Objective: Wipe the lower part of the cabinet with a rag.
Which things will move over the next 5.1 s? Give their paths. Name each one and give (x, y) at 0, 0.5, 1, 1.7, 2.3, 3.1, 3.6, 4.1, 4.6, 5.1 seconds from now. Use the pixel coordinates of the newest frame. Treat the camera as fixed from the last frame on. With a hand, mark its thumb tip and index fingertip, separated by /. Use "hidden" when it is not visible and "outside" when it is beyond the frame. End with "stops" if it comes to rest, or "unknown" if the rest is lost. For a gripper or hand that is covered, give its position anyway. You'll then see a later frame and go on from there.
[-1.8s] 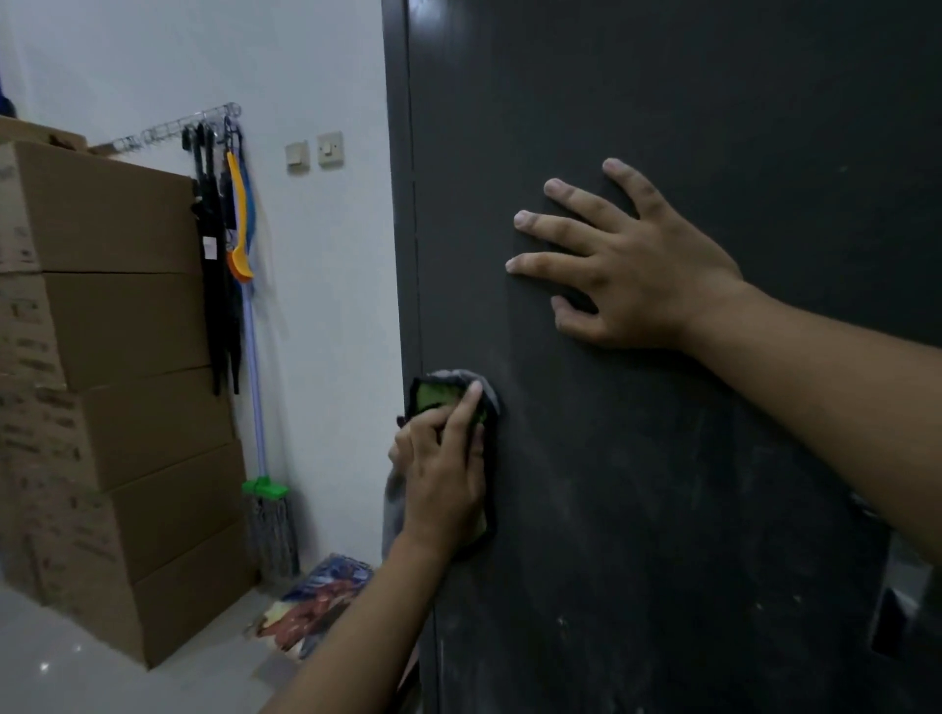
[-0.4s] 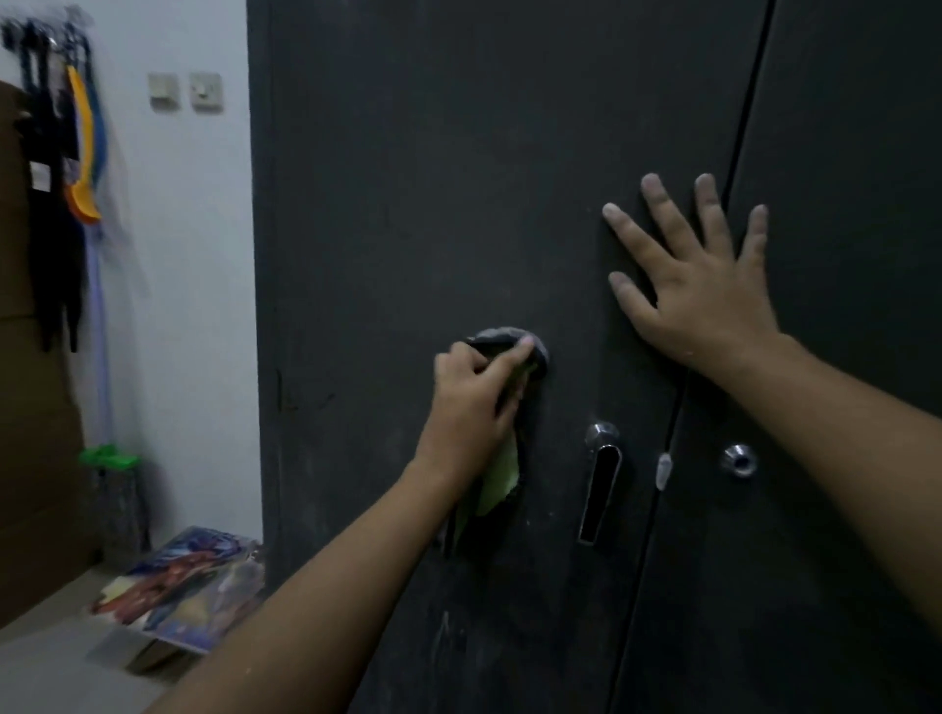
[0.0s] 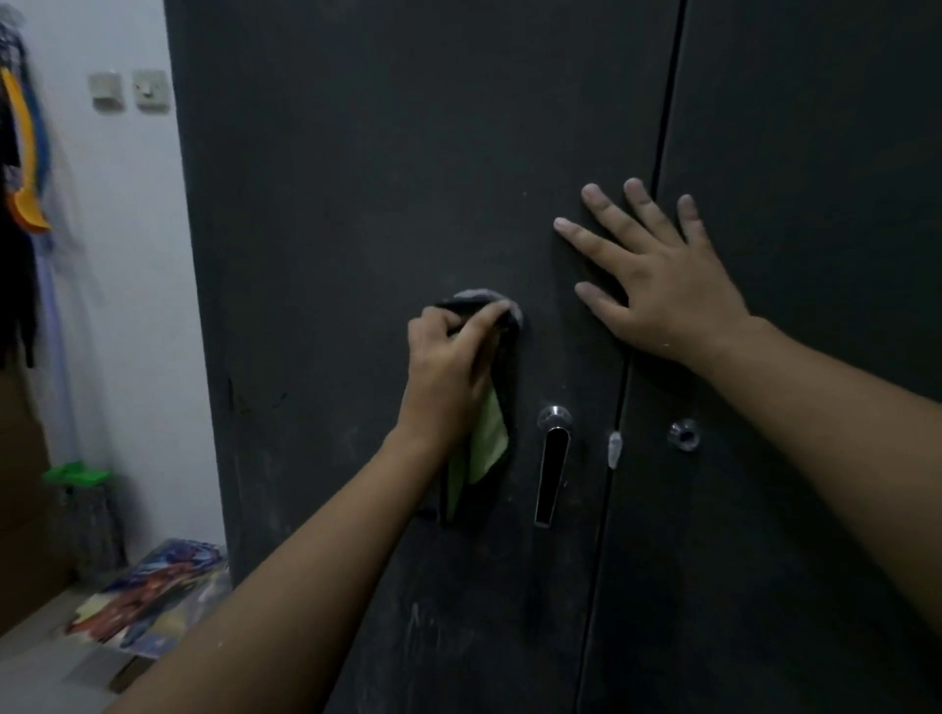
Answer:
grey and green rag: (477, 400) (514, 423) (570, 319) (609, 278) (438, 348) (456, 426) (512, 481) (466, 518) (393, 517) (395, 523)
left hand: (488, 342)/(493, 306) (559, 371)/(588, 346) (614, 230)/(623, 191) (646, 167)/(656, 135) (443, 263)/(451, 228) (475, 364)/(480, 336) (545, 412)/(563, 380) (516, 466)/(504, 435) (416, 465)/(416, 445) (410, 502)/(421, 456)
right hand: (583, 283)/(566, 214) (646, 271)/(605, 226) (652, 275)/(688, 168) (681, 281)/(680, 173) (604, 290)/(675, 185) (614, 317)/(654, 210) (647, 368)/(619, 283) (609, 415)/(611, 322) (472, 410)/(458, 337) (470, 417)/(460, 339)

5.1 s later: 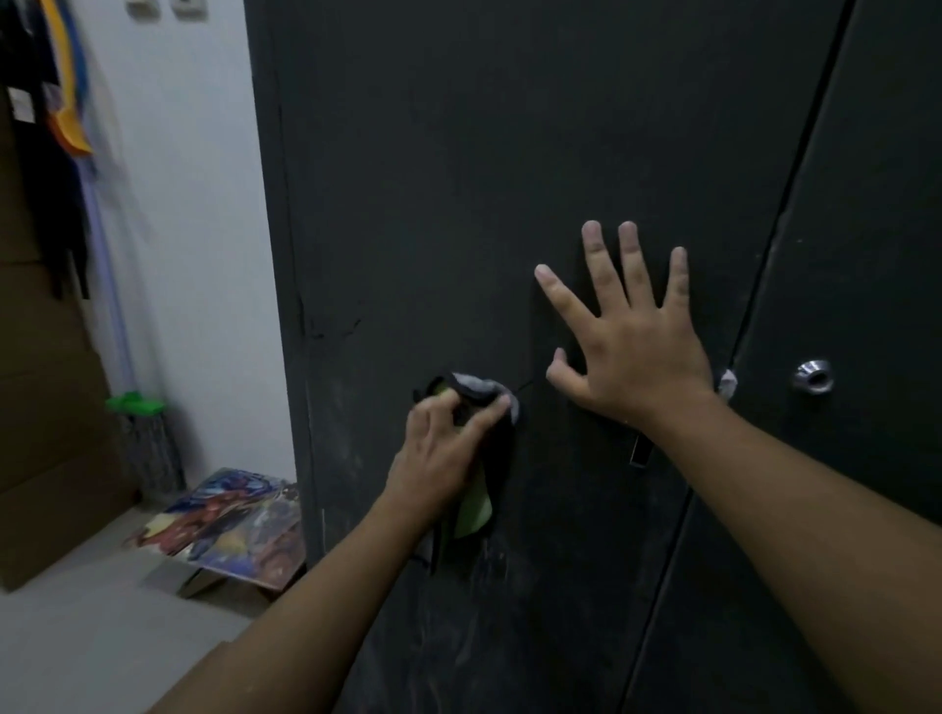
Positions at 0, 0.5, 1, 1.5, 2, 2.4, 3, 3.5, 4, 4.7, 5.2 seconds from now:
grey and green rag: (471, 459) (384, 442) (340, 454) (335, 503) (333, 488) (336, 519) (402, 584) (344, 583) (345, 562) (506, 552) (447, 545)
left hand: (485, 439)/(500, 392) (344, 395)/(342, 360) (303, 391)/(296, 374) (309, 446)/(311, 425) (307, 434)/(306, 406) (321, 474)/(309, 442) (404, 561)/(417, 520) (347, 555)/(341, 528) (350, 542)/(336, 518) (456, 531)/(466, 487) (389, 538)/(378, 495)
right hand: (559, 351)/(554, 262) (547, 376)/(524, 301) (545, 374)/(521, 308) (546, 376)/(518, 310) (548, 375)/(521, 311) (547, 381)/(518, 314) (509, 512)/(495, 450) (473, 576)/(464, 513) (422, 621)/(404, 556) (512, 550)/(502, 504) (425, 550)/(417, 505)

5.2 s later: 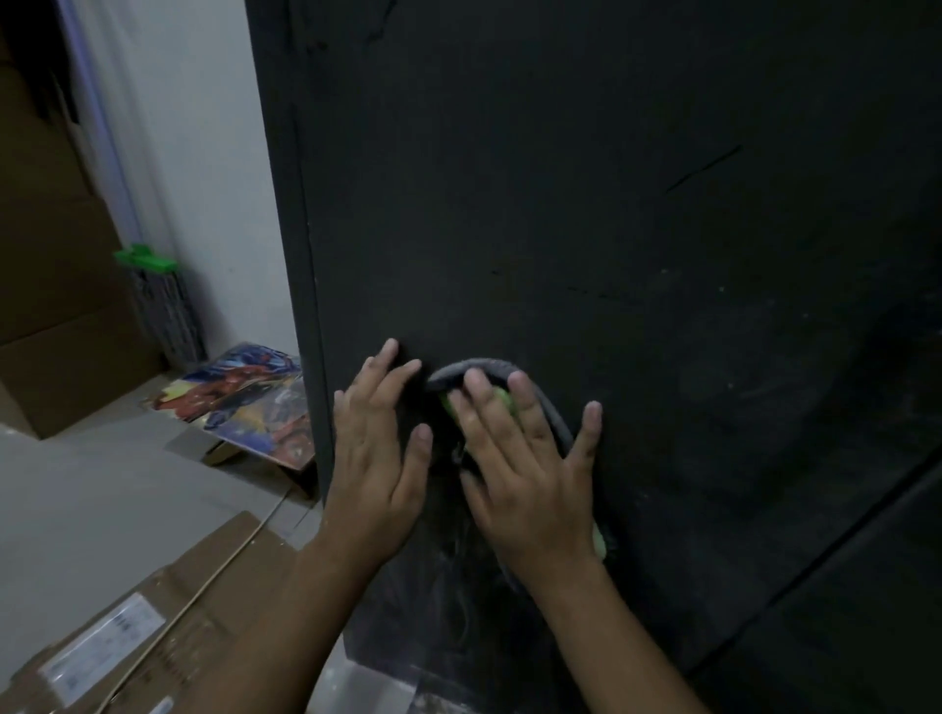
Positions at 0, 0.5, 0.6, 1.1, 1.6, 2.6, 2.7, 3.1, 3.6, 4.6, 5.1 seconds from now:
grey and green rag: (508, 442) (525, 411) (513, 444) (534, 395) (525, 494) (660, 375) (639, 375) (690, 546) outside (892, 530) outside
left hand: (424, 423)/(412, 360) (413, 422)/(412, 362) (409, 421)/(409, 359) (402, 423)/(403, 364) (432, 422)/(437, 357) (552, 435)/(573, 360) (546, 435)/(567, 359) (571, 452)/(577, 361) (679, 484)/(707, 389) (669, 476)/(699, 392) (697, 478)/(698, 396)
right hand: (474, 445)/(468, 381) (506, 373)/(497, 309) (478, 412)/(449, 366) (530, 321)/(501, 281) (511, 458)/(482, 434) (698, 307)/(692, 225) (659, 301)/(638, 230) (675, 507)/(627, 466) outside (852, 484)/(790, 413) outside

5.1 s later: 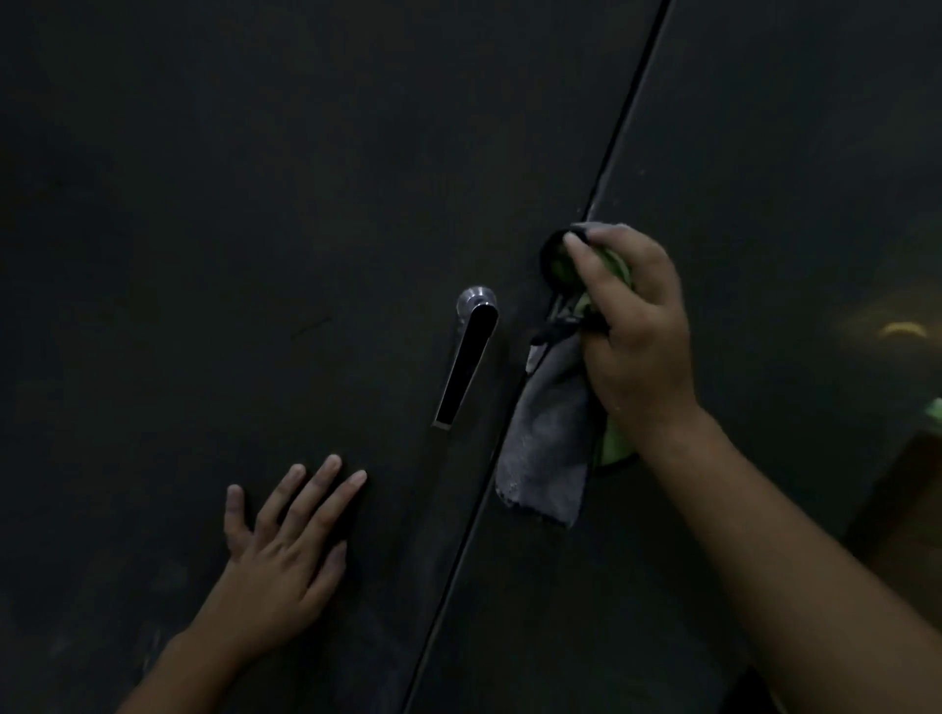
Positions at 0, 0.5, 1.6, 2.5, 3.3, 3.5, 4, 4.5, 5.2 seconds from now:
grey and green rag: (567, 368) (571, 426) (478, 514) (495, 474) (487, 561) (573, 497) (638, 345) (613, 287) (668, 183)
left hand: (346, 536)/(354, 472) (479, 335)/(476, 262) (486, 335)/(486, 288) (479, 347)/(495, 305) (477, 343)/(500, 308) (469, 338)/(498, 309) (468, 346)/(496, 297) (460, 350)/(501, 300) (549, 193)/(575, 66)
right hand: (604, 293)/(583, 243) (543, 370)/(511, 336) (456, 482)/(431, 429) (501, 397)/(487, 351) (475, 517)/(464, 459) (622, 436)/(637, 369) (603, 255)/(610, 172) (660, 163)/(675, 110) (742, 38)/outside

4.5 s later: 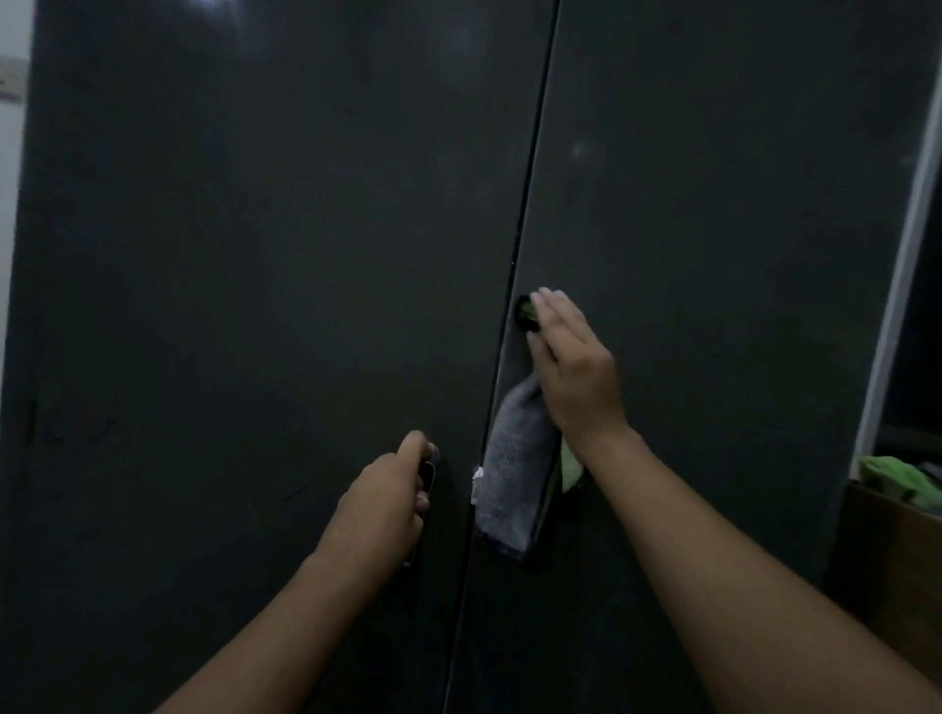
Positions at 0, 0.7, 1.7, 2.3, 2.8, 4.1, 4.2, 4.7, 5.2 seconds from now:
grey and green rag: (527, 430) (552, 348) (522, 443) (507, 572) (467, 707) outside outside outside outside
left hand: (410, 502)/(437, 457) (458, 376)/(459, 294) (413, 428)/(420, 360) (396, 520)/(402, 446) (360, 595)/(383, 520) outside/(320, 637) outside/(321, 641) outside/(324, 650) outside/(332, 658)
right hand: (541, 337)/(543, 301) (574, 254)/(551, 223) (509, 356)/(488, 332) (484, 505)/(460, 473) (434, 669)/(409, 645) outside/(401, 698) outside/(390, 705) outside outside/(417, 693)

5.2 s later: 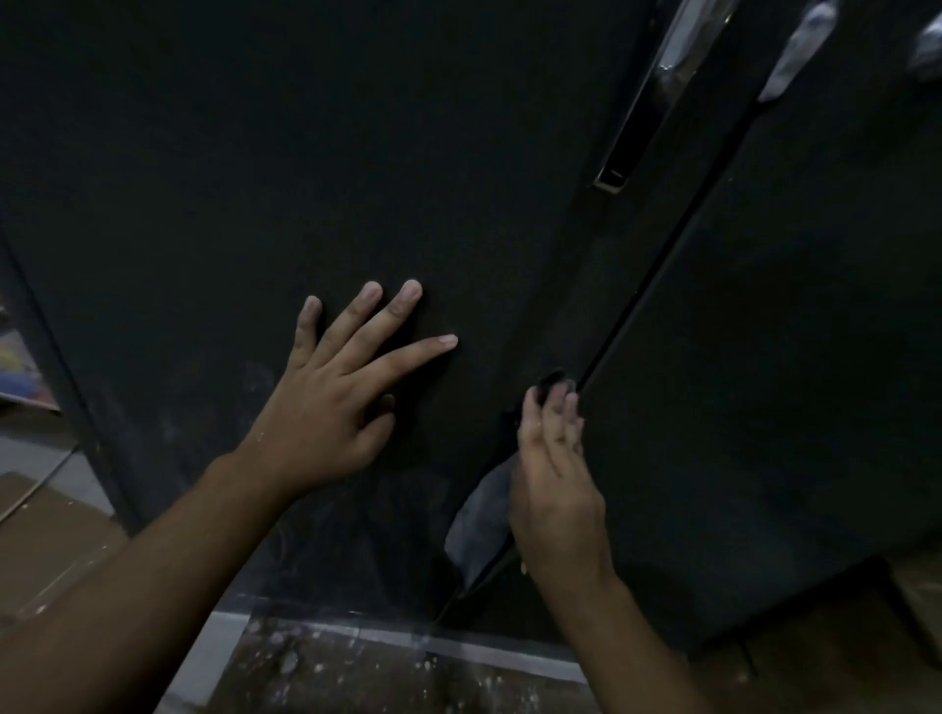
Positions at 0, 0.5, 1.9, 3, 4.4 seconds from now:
grey and green rag: (508, 489) (525, 453) (305, 396) (294, 452) (79, 443)
left hand: (382, 401)/(440, 324) (388, 401)/(445, 325) (293, 387)/(301, 309) (349, 444)/(364, 407) (79, 411)/(59, 413)
right hand: (535, 451)/(541, 388) (572, 383)/(584, 334) (410, 427)/(392, 341) (389, 426)/(366, 353) (346, 427)/(324, 364)

